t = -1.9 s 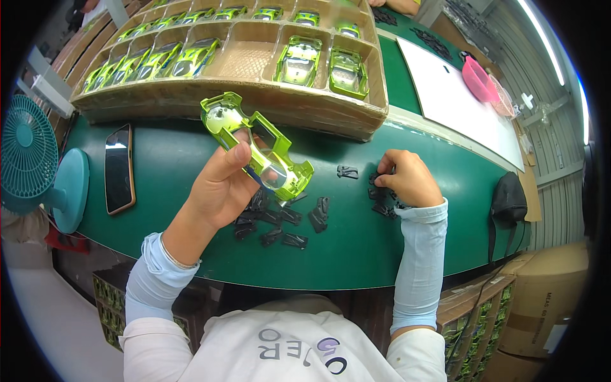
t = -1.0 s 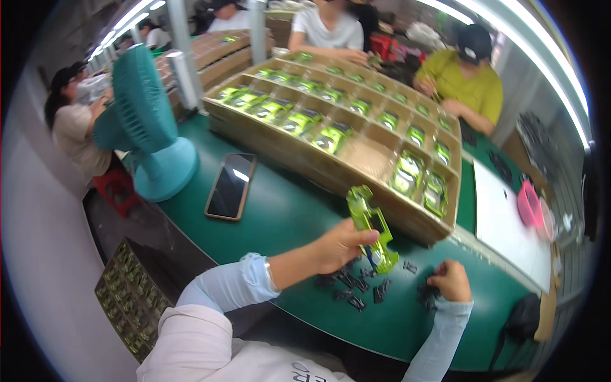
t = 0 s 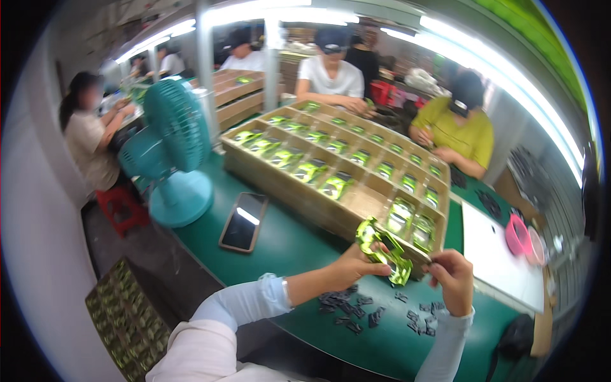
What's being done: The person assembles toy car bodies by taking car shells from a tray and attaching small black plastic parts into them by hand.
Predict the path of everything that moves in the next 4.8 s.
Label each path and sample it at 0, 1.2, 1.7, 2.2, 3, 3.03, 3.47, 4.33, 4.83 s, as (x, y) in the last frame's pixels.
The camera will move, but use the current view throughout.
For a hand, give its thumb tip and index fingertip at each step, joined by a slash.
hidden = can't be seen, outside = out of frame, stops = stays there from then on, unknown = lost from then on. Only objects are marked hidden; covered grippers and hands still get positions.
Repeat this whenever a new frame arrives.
lime green toy car shell: (384, 251) (365, 268) (370, 271) (373, 280) (379, 264) (379, 265) (382, 262) (377, 294) (354, 300)
small black plastic part: (427, 268) (365, 281) (367, 286) hidden hidden hidden hidden hidden (365, 267)
left hand: (389, 270)/(388, 251) (373, 286)/(386, 248) (376, 287)/(392, 254) (375, 289)/(395, 262) (379, 296)/(395, 256) (378, 296)/(395, 257) (384, 295)/(393, 256) (360, 274)/(370, 264) (359, 269)/(363, 262)
right hand: (433, 269)/(432, 262) (378, 292)/(374, 277) (380, 294)/(374, 279) (383, 299)/(377, 285) (386, 287)/(379, 278) (385, 288)/(379, 278) (380, 278)/(380, 275) (368, 281)/(370, 252) (368, 274)/(374, 259)

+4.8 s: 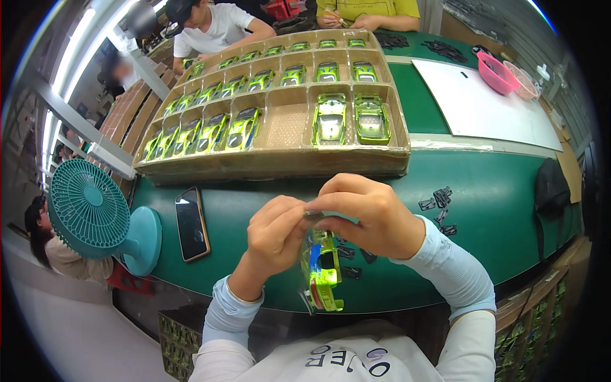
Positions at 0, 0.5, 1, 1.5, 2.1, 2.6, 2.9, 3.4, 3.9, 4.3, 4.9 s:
lime green toy car shell: (323, 263) (335, 264) (341, 275) (327, 228) (314, 218) (331, 186) (322, 182) (313, 201) (323, 239) (329, 262) (330, 245)
small black plastic part: (314, 215) (319, 227) (328, 237) hidden hidden hidden hidden hidden hidden hidden hidden
left hand: (313, 218)/(311, 208) (318, 232)/(319, 219) (327, 240)/(327, 231) (284, 179)/(312, 179) (302, 200)/(299, 192) (291, 187)/(311, 196) (298, 192)/(292, 170) (285, 194)/(275, 182) (313, 216)/(315, 204) (324, 228)/(327, 215) (324, 220)/(326, 206)
right hand: (322, 223)/(315, 203) (330, 233)/(329, 223) (331, 241)/(347, 237) (342, 199)/(340, 185) (339, 197)/(334, 187) (357, 166)/(354, 152) (351, 173)/(348, 156) (339, 193)/(337, 180) (332, 216)/(323, 202) (332, 231)/(324, 222) (342, 218)/(334, 208)

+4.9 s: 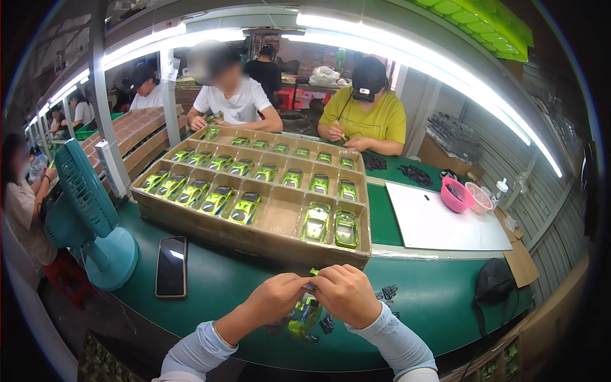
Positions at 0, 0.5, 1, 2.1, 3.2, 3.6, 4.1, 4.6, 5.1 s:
lime green toy car shell: (305, 309) (312, 310) (318, 310) (318, 263) (300, 277) (296, 275) (303, 289) (309, 318) (325, 278)
left hand: (303, 290)/(309, 280) (314, 290)/(315, 280) (315, 289)/(315, 281) (289, 249)/(283, 245) (280, 267)/(279, 256) (275, 274)/(274, 257) (285, 274)/(281, 253) (295, 294)/(298, 287) (289, 256)/(300, 261)
right hand: (318, 290)/(315, 282) (321, 287)/(322, 284) (322, 284)/(320, 277) (329, 267)/(320, 249) (323, 264)/(327, 251) (320, 266)/(321, 250) (311, 278)/(312, 265) (307, 294)/(306, 287) (335, 266)/(338, 260)

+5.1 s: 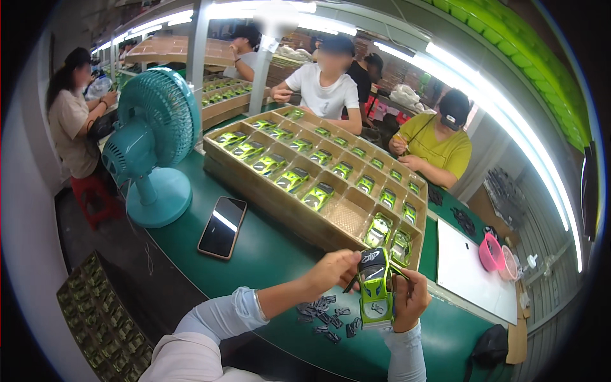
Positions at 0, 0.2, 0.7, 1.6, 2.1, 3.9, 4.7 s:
lime green toy car shell: (375, 286) (372, 280) (374, 279) (363, 272) (366, 275) (364, 216) (364, 216)
lime green toy car shell: (318, 195) (318, 195) (318, 195) (318, 195) (318, 195) (317, 185) (354, 281)
left hand: (359, 256)/(364, 263) (363, 261)/(364, 275) (369, 271)/(369, 270) (345, 257)/(347, 249) (348, 267)/(352, 253) (318, 190)/(311, 177) (353, 297)/(363, 272)
right hand: (395, 277)/(400, 273) (394, 273)/(397, 266) (392, 271)/(391, 264) (382, 274)/(386, 260) (384, 271)/(386, 262) (381, 295)/(382, 293) (388, 291)/(389, 287)

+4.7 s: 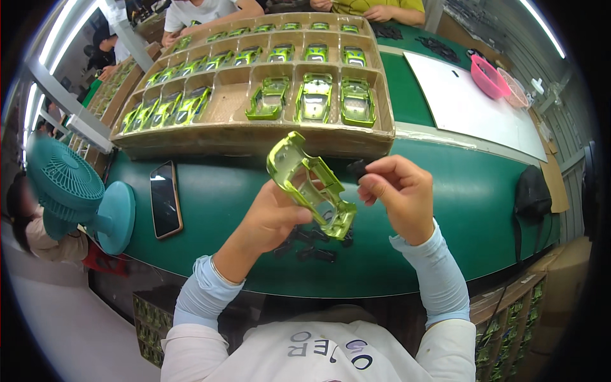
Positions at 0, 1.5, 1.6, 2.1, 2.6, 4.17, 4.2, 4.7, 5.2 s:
lime green toy car shell: (310, 186) (328, 213) (327, 214) (321, 210) (327, 212) (308, 205) (307, 205) (315, 204) (337, 235)
small black plastic part: (358, 168) (332, 195) (330, 197) (327, 194) (330, 195) hidden hidden (338, 186) (335, 185)
left hand: (309, 216)/(318, 167) (340, 245)/(330, 198) (337, 245)/(329, 199) (341, 247)/(329, 196) (340, 247)/(329, 198) (304, 221)/(316, 190) (303, 221)/(316, 190) (310, 210)/(325, 192) (322, 201)/(332, 185)
right hand: (364, 180)/(364, 173) (337, 202)/(343, 198) (336, 204)/(342, 200) (332, 203)/(343, 198) (334, 204)/(344, 199) (325, 208)/(331, 215) (326, 207)/(333, 214) (340, 197)/(344, 177) (343, 200)/(345, 189)

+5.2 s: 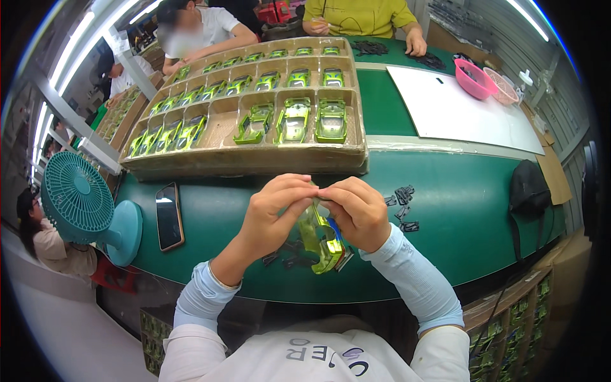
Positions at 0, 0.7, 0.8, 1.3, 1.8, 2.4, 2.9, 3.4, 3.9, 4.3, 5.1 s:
lime green toy car shell: (323, 234) (304, 212) (297, 205) (294, 216) (322, 215) (279, 216) (277, 202) (295, 209) (249, 180) (262, 172) (295, 217)
small black plastic part: (318, 190) (313, 188) (313, 188) hidden hidden (310, 208) (307, 204) (322, 194) (272, 166) (265, 157) hidden
small black plastic part: hidden hidden hidden hidden hidden hidden hidden hidden (330, 234) (336, 226) (302, 227)
left hand: (308, 204)/(315, 190) (281, 192)/(309, 190) (293, 192)/(308, 187) (295, 216)/(299, 195) (313, 209)/(323, 188) (304, 203)/(317, 199) (302, 197)/(316, 200) (271, 186)/(319, 186) (215, 175)/(266, 155) (253, 184)/(266, 155) (318, 235)/(308, 185)
right hand: (325, 202)/(324, 191) (326, 205)/(326, 193) (326, 201)/(322, 187) (314, 204)/(308, 190) (321, 206)/(309, 209) (307, 223)/(315, 228) (301, 219)/(310, 223) (319, 205)/(318, 213) (337, 209)/(336, 202) (345, 227)/(344, 217) (326, 234)/(317, 220)

